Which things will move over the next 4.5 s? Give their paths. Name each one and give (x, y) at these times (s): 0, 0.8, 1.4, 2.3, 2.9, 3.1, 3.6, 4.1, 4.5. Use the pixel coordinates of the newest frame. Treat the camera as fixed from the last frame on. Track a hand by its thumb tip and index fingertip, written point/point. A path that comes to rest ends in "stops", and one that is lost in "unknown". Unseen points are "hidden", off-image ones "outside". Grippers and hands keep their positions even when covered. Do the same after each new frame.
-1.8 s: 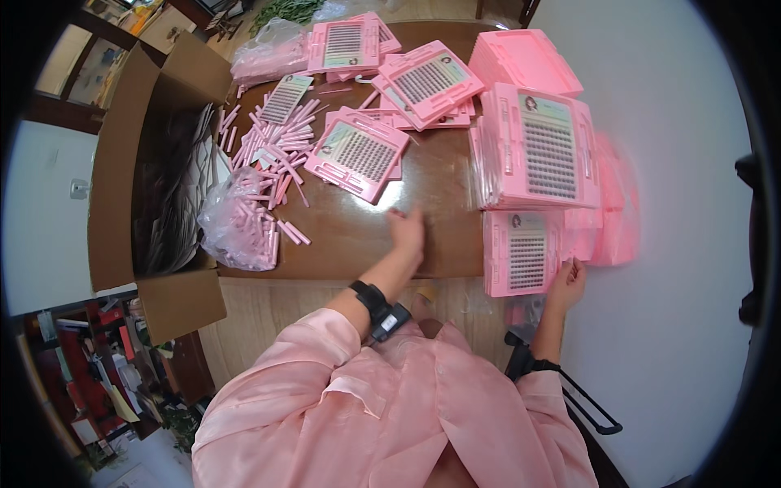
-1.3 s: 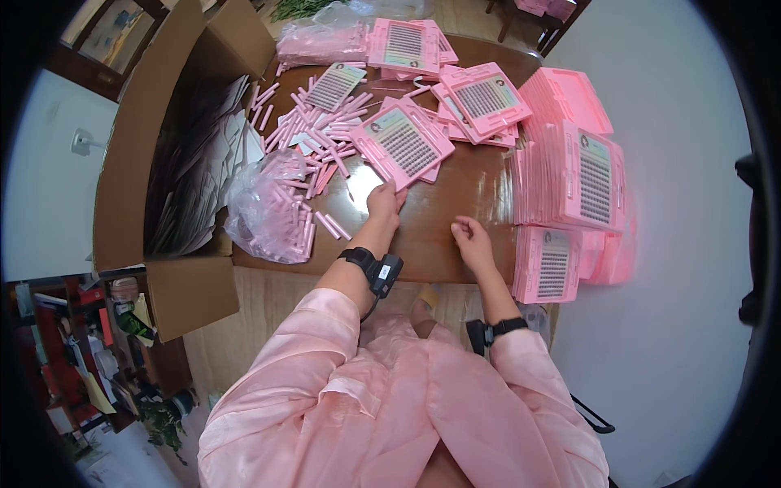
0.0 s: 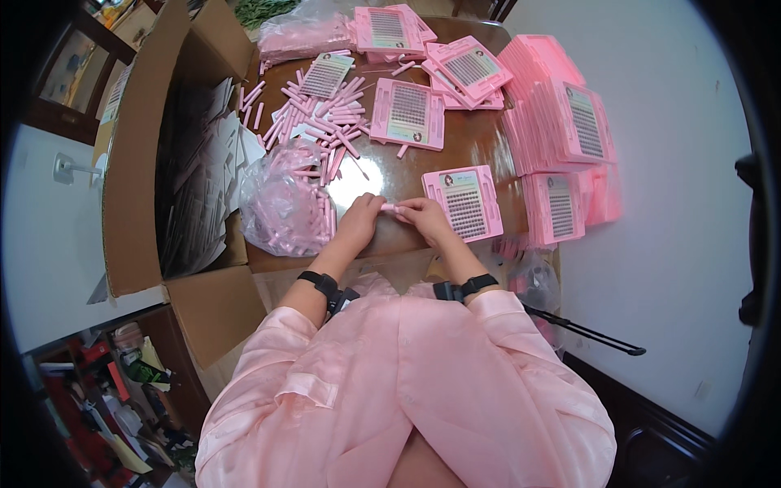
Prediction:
pink eyelash tray: (463, 204) (461, 206) (460, 208) (464, 191) (470, 183) stops
pink eyelash tray: (408, 113) (408, 113) (408, 113) (382, 190) (393, 213) stops
short pink tube: (400, 216) (493, 195) (483, 187) hidden hidden hidden hidden hidden hidden
short pink tube: (387, 207) (427, 198) (408, 197) (340, 191) (391, 188) (402, 206) (428, 200) (423, 198) hidden
left hand: (377, 211)/(383, 201) (433, 206)/(420, 208) (419, 199)/(414, 205) (346, 195)/(341, 204) (394, 198)/(390, 194) (411, 215)/(411, 213) (363, 224)/(345, 215) (355, 223)/(348, 205) (367, 160)/(368, 157)
right hand: (399, 208)/(396, 205) (495, 186)/(494, 181) (481, 197)/(483, 190) (493, 167)/(492, 166) (424, 186)/(422, 179) (404, 195)/(401, 191) (436, 214)/(432, 199) (422, 223)/(424, 204) (427, 209)/(429, 205)

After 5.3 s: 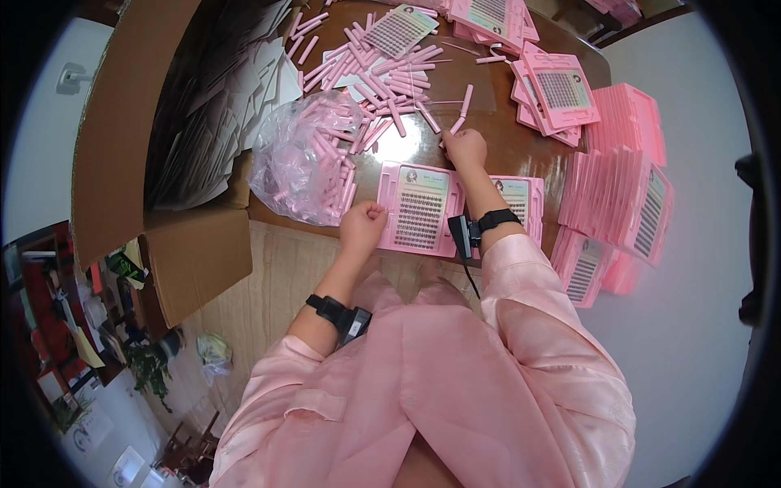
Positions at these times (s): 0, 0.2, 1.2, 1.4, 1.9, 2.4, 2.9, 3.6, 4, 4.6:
bunch of long pink tubes: hidden hidden hidden hidden hidden hidden hidden outside outside (400, 221)
left hand: (384, 213)/(380, 214) (391, 203)/(384, 205) (357, 192)/(354, 162) (357, 184)/(356, 155) (352, 186)/(351, 156) (353, 191)/(352, 164) (351, 198)/(351, 170) (347, 198)/(345, 168) (349, 193)/(347, 164) (407, 191)/(436, 202)
right hand: (444, 135)/(453, 143) (443, 134)/(451, 147) (397, 119)/(410, 119) (399, 107)/(413, 112) (367, 66)/(376, 62) outside outside outside outside (394, 238)/(375, 230)

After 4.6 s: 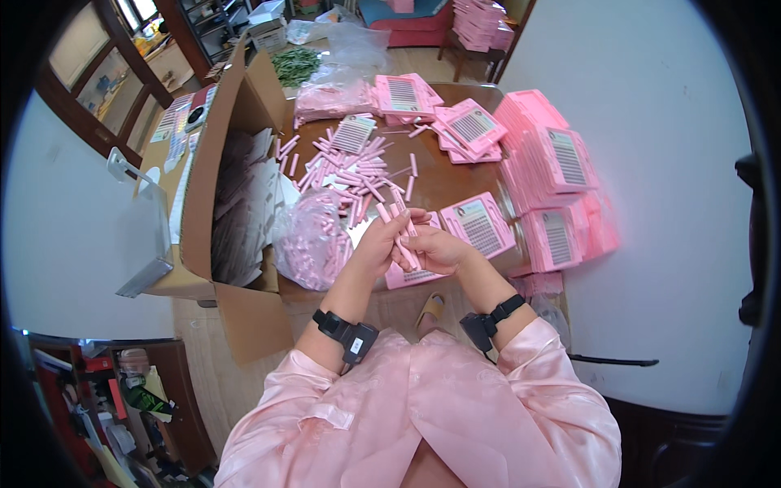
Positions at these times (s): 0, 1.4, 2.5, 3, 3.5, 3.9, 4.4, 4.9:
bunch of long pink tubes: (400, 229) (380, 294) (444, 252) (452, 293) (456, 283) (443, 282) (396, 227) (349, 221)
left hand: (397, 208)/(417, 213) (388, 275)/(386, 290) (434, 238)/(436, 232) (449, 271)/(456, 275) (454, 260)/(459, 271) (434, 259)/(446, 267) (401, 218)/(396, 227) (353, 226)/(353, 225)
right hand: (401, 238)/(387, 242) (385, 238)/(380, 239) (464, 237)/(456, 237) (470, 200)/(468, 200) (442, 230)/(441, 222) (447, 251)/(450, 250) (424, 250)/(428, 256) (438, 223)/(438, 229)

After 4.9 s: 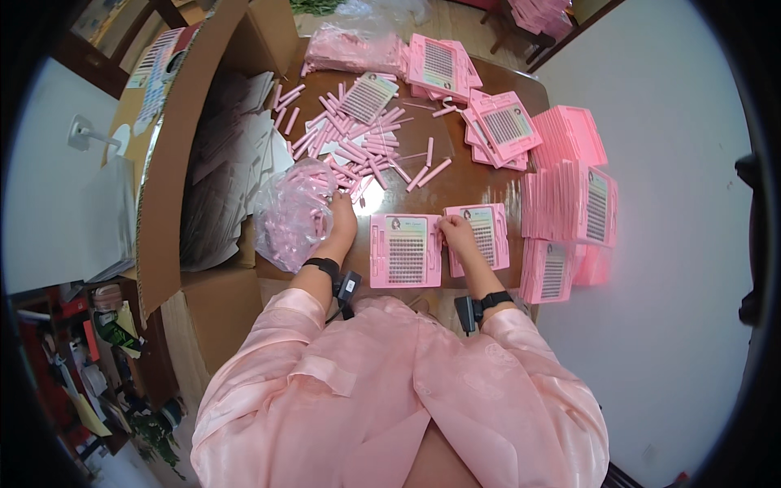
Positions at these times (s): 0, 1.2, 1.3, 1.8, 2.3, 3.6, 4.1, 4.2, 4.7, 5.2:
pink eyelash brush: hidden hidden hidden hidden (352, 202) (456, 216) stops
left hand: (347, 202)/(347, 199) (330, 214)/(322, 196) (308, 221)/(294, 203) (356, 204)/(352, 200) (338, 213)/(335, 218) (451, 227)/(440, 204) (447, 228)/(439, 203) (447, 228)/(439, 203) (447, 228)/(438, 203) (442, 221)/(439, 203)
right hand: (439, 221)/(437, 226) (464, 264)/(465, 268) (471, 261)/(473, 264) (458, 248)/(461, 251) (376, 206)/(381, 208) (503, 237)/(503, 239) (494, 234)/(497, 234) stops

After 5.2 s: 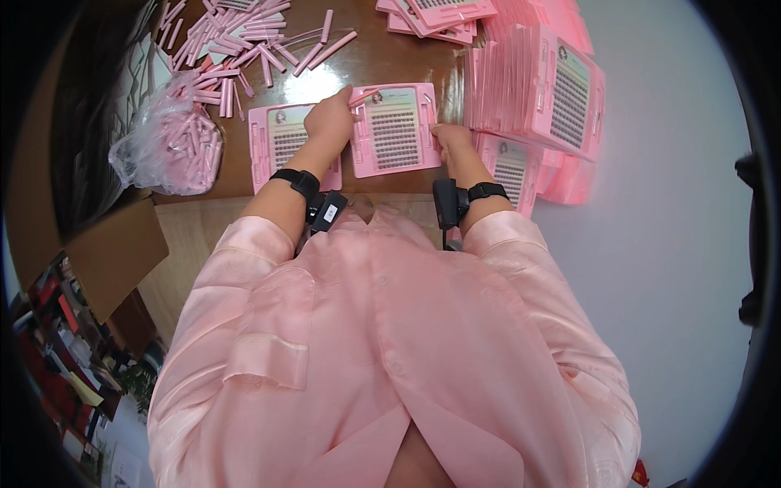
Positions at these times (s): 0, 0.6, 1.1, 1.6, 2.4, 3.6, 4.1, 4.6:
clear plastic tray lid: hidden hidden hidden hidden hidden (311, 30) (288, 131) (289, 135)
pink eyelash brush: (362, 98) (260, 123) (265, 132) (270, 137) hidden hidden hidden hidden
left hand: (348, 109)/(347, 86) (295, 145)/(287, 145) (267, 146)/(259, 137) (272, 146)/(260, 137) (253, 146)/(248, 139) (219, 158)/(221, 157) (257, 168)/(249, 160) (251, 161)/(250, 154)
right hand: (429, 126)/(431, 128) (346, 143)/(349, 149) (357, 138)/(365, 142) (357, 144)/(371, 148) (331, 145)/(337, 147) (332, 28)/(329, 34) (333, 163)/(345, 162) (324, 154)/(340, 151)

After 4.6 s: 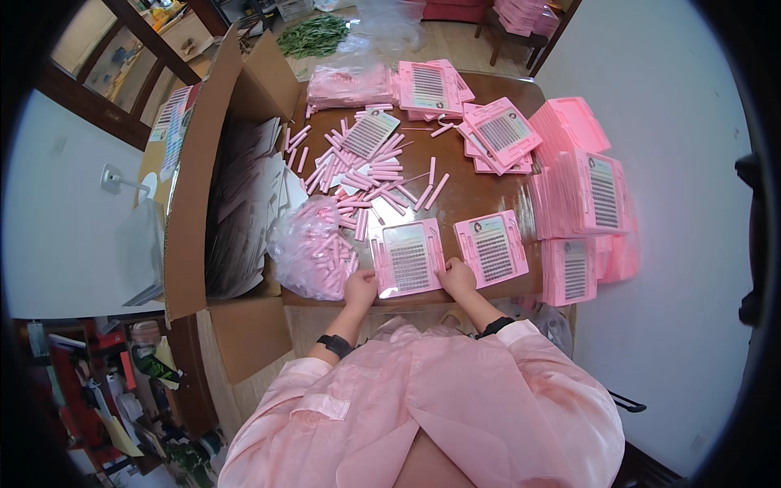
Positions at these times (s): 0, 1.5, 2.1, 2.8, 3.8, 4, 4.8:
pink eyelash tray: (408, 259) (399, 268) (397, 261) (397, 258) (517, 286) (556, 279) (565, 263)
clear plastic tray lid: (408, 259) (399, 268) (396, 261) (397, 257) (516, 286) (556, 279) (565, 263)
left hand: (377, 278)/(374, 273) (382, 309)/(381, 317) (374, 306)/(372, 296) (378, 296)/(376, 296) (490, 257)/(492, 252) (497, 256)/(493, 253) (337, 412)/(342, 409)
right hand: (437, 273)/(448, 270) (433, 275)/(444, 272) (430, 272)/(438, 260) (429, 270)/(424, 248) (546, 281)/(546, 273) (581, 279)/(582, 272) (593, 245)/(595, 243)

